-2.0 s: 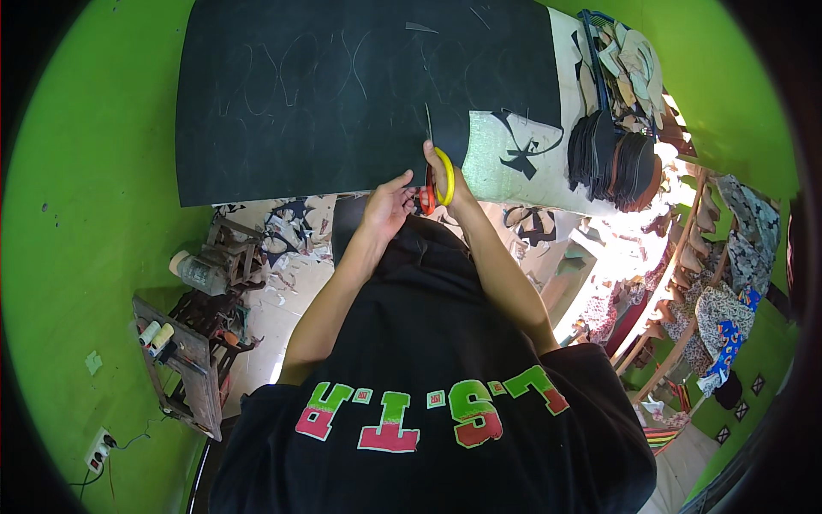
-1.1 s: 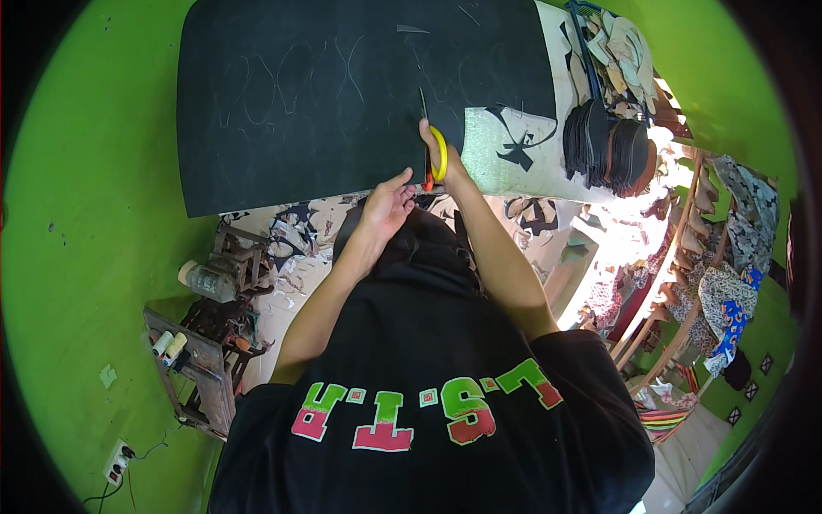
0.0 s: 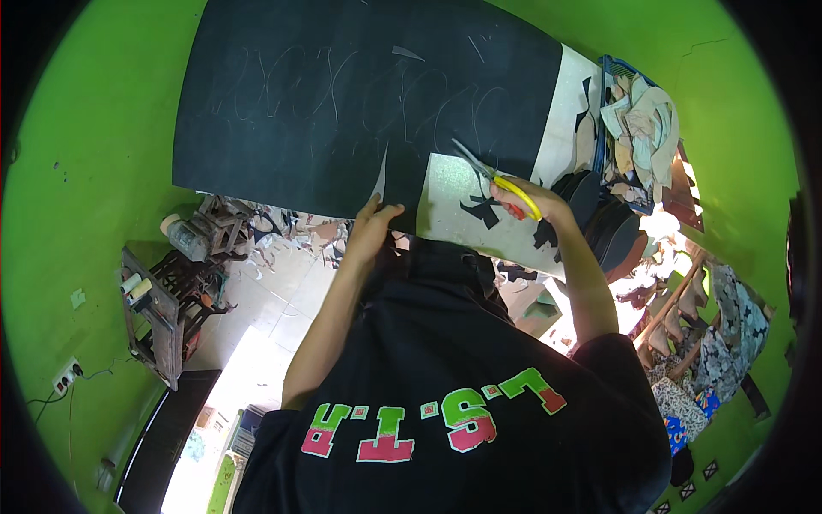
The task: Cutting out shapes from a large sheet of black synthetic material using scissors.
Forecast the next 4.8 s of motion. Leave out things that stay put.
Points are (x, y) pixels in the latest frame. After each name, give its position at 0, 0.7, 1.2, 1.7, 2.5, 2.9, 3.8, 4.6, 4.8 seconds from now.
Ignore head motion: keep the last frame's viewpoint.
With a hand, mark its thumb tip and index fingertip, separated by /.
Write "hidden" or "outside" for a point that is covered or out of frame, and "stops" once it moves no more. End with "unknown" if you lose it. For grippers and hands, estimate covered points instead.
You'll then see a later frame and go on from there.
scissors with yellow and red handles: (496, 180) (470, 165) (458, 162) (462, 173) (453, 161) (453, 159) (445, 145) (435, 147) (434, 149)
black piece with traced sole outline: (405, 189) (398, 193) (400, 191) (400, 192) (401, 191) (400, 191) (397, 191) (394, 191) (387, 194)
left hand: (397, 206)/(377, 194) (407, 168)/(405, 168) (403, 171)/(407, 166) (402, 168)/(405, 164) (402, 171)/(407, 162) (403, 169)/(407, 163) (403, 169)/(408, 163) (400, 168)/(404, 162) (391, 173)/(398, 167)
right hand: (489, 188)/(498, 201) (465, 173)/(486, 182) (454, 161)/(477, 187) (453, 181)/(464, 192) (445, 168)/(470, 183) (447, 168)/(478, 177) (434, 153)/(466, 163) (427, 158)/(460, 166) (426, 164)/(462, 164)

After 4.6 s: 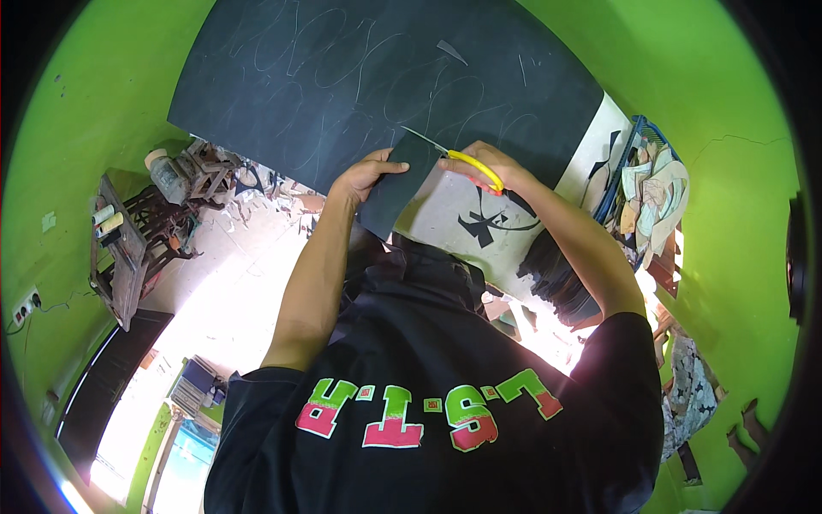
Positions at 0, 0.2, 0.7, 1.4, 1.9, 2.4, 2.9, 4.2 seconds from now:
scissors with yellow and red handles: (451, 154) (449, 156) (453, 197) (444, 276) (495, 350) (508, 341) (516, 355) (512, 336)
black piece with traced sole outline: (396, 186) (388, 188) (371, 178) (399, 189) (483, 274) (512, 279) (516, 280) (505, 283)
left hand: (409, 165)/(414, 160) (399, 168)/(406, 163) (359, 143)/(370, 141) (439, 184)/(443, 165) (540, 272)/(536, 246) (578, 284)/(573, 243) (570, 301)/(559, 269) (578, 283)/(565, 259)
right hand: (440, 163)/(469, 180) (436, 169)/(472, 179) (446, 200)/(453, 219) (392, 334)/(433, 252) (425, 419)/(481, 323) (461, 348)/(491, 345) (464, 377)/(503, 337) (451, 353)/(502, 327)

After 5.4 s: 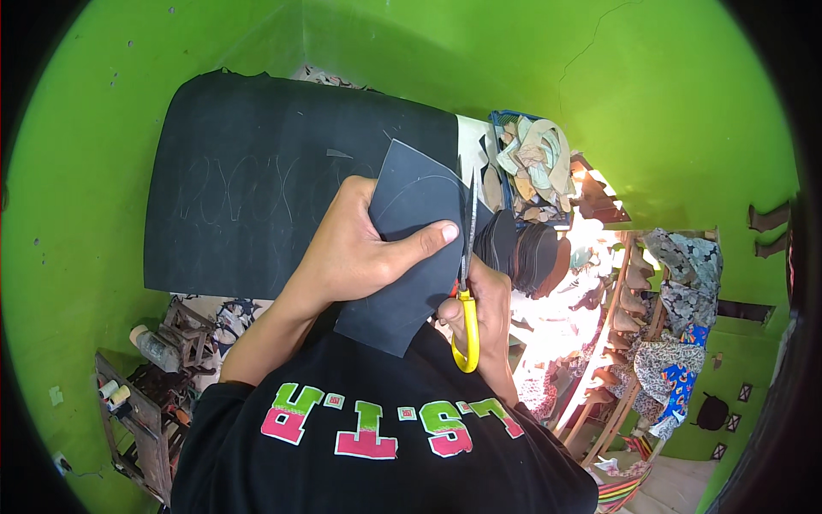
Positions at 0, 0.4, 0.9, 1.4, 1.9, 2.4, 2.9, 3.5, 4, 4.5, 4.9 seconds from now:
scissors with yellow and red handles: (464, 288) (466, 281) (471, 288) (477, 291) (479, 286) (480, 288) (489, 297) (500, 282) (483, 232) (491, 260) (496, 265)
black piece with traced sole outline: (408, 249) (410, 242) (405, 255) (405, 268) (405, 265) (405, 270) (400, 284) (386, 271) (414, 138) (399, 193) (380, 184)
left hand: (448, 231)/(440, 228) (456, 216)/(445, 218) (453, 229)/(440, 227) (459, 249)/(446, 246) (462, 247)/(446, 244) (462, 247)/(447, 245) (460, 268)/(442, 260) (432, 258)/(431, 240) (407, 193)/(421, 161) (476, 204)/(480, 208) (465, 206)/(466, 199)
right hand: (430, 311)/(457, 290) (432, 302)/(457, 291) (438, 307)/(471, 296) (461, 323)/(468, 287) (458, 320)/(474, 289) (450, 316)/(476, 289) (468, 334)/(479, 295) (469, 311)/(504, 288) (456, 231)/(459, 241) (472, 283)/(465, 243) (450, 292)/(483, 275)

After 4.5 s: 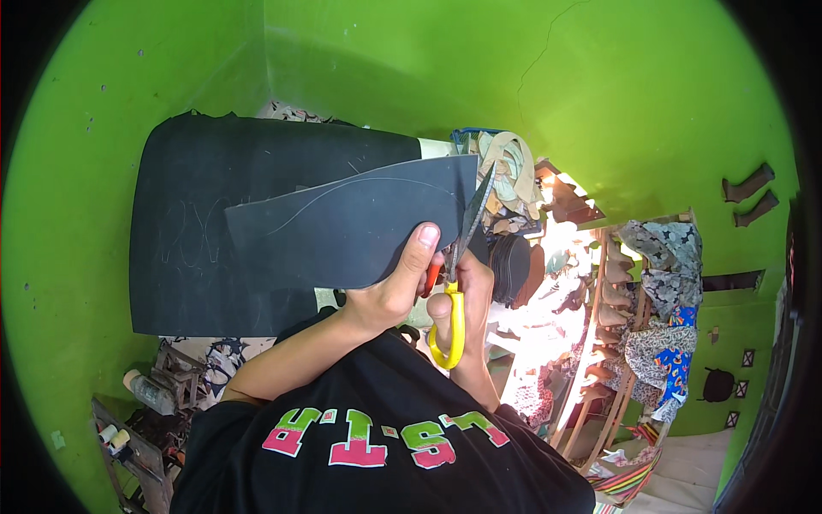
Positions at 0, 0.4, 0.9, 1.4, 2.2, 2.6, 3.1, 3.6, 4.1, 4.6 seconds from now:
scissors with yellow and red handles: (451, 279) (458, 283) (448, 275) (449, 290) (432, 299) (437, 305) (423, 306) (431, 310) stops
black piece with traced sole outline: (355, 227) (337, 221) (332, 214) (318, 201) (315, 216) (315, 208) (315, 201) (319, 194) (327, 199) (322, 192)
left hand: (427, 230)/(432, 233) (417, 233)/(418, 226) (406, 233)/(404, 231) (376, 221)/(381, 199) (388, 240)/(389, 231) (384, 241)/(388, 228) (383, 233)/(375, 211) (400, 235)/(395, 217) (408, 240)/(398, 230) (392, 230)/(383, 217)
right hand: (429, 304)/(427, 266) (414, 313)/(449, 294) (410, 294)/(433, 289) (447, 325)/(429, 283) (413, 349)/(421, 296) (395, 335)/(430, 313) (398, 345)/(421, 315) (390, 342)/(428, 320) (411, 343)/(429, 312) (391, 343)/(432, 323)

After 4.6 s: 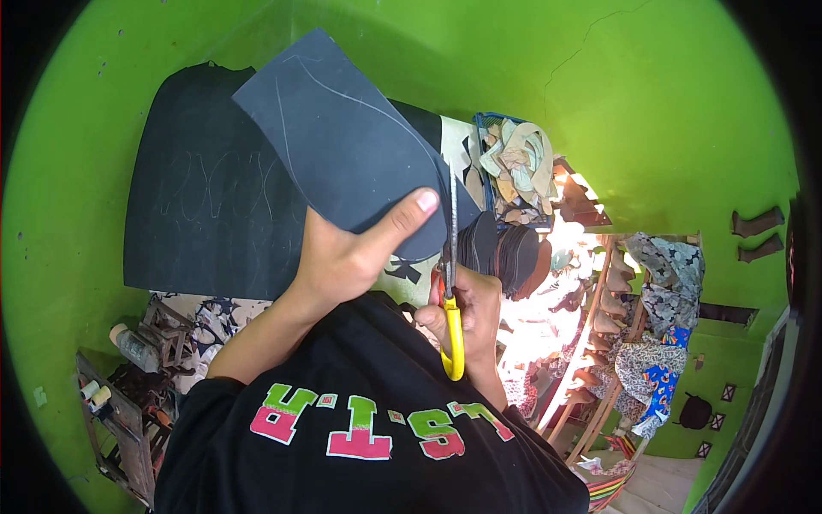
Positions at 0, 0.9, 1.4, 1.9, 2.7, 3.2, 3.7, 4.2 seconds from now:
scissors with yellow and red handles: (450, 293) (444, 292) (437, 285) (435, 300) (435, 296) (433, 296) (447, 297) (447, 296)
black piece with traced sole outline: (352, 148) (353, 144) (356, 168) (371, 181) (367, 182) (366, 172) (384, 185) (374, 179)
left hand: (425, 199)/(416, 184) (416, 196)/(397, 168) (413, 226)/(395, 191) (423, 237)/(409, 205) (418, 236)/(404, 210) (411, 218)/(401, 197) (431, 213)/(418, 205) (422, 218)/(409, 202)
right hand: (402, 321)/(444, 305) (400, 318)/(438, 304) (415, 325)/(417, 277) (385, 315)/(412, 289) (397, 309)/(421, 291) (395, 309)/(433, 301) (418, 318)/(434, 281) (411, 324)/(446, 303)

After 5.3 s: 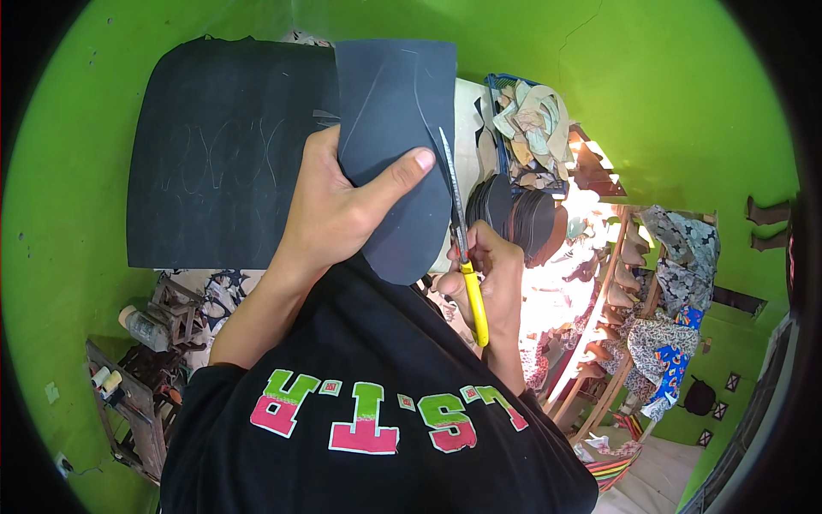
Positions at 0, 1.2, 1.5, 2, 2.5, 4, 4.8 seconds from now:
scissors with yellow and red handles: (464, 258) (465, 265) (461, 264) (459, 257) (454, 259) (445, 201) (431, 197)
black piece with traced sole outline: (397, 158) (419, 189) (415, 182) (415, 203) (405, 206) (414, 235) (417, 237)
left hand: (431, 161)/(424, 156) (443, 218)/(437, 199) (436, 194)/(430, 185) (427, 175)/(429, 182) (422, 163)/(424, 184) (414, 190)/(430, 213) (406, 150)/(396, 196)
right hand: (426, 285)/(466, 266) (432, 304)/(457, 261) (414, 296)/(465, 274) (436, 299)/(448, 253) (427, 298)/(441, 260) (405, 240)/(408, 234) (404, 242)/(423, 250)

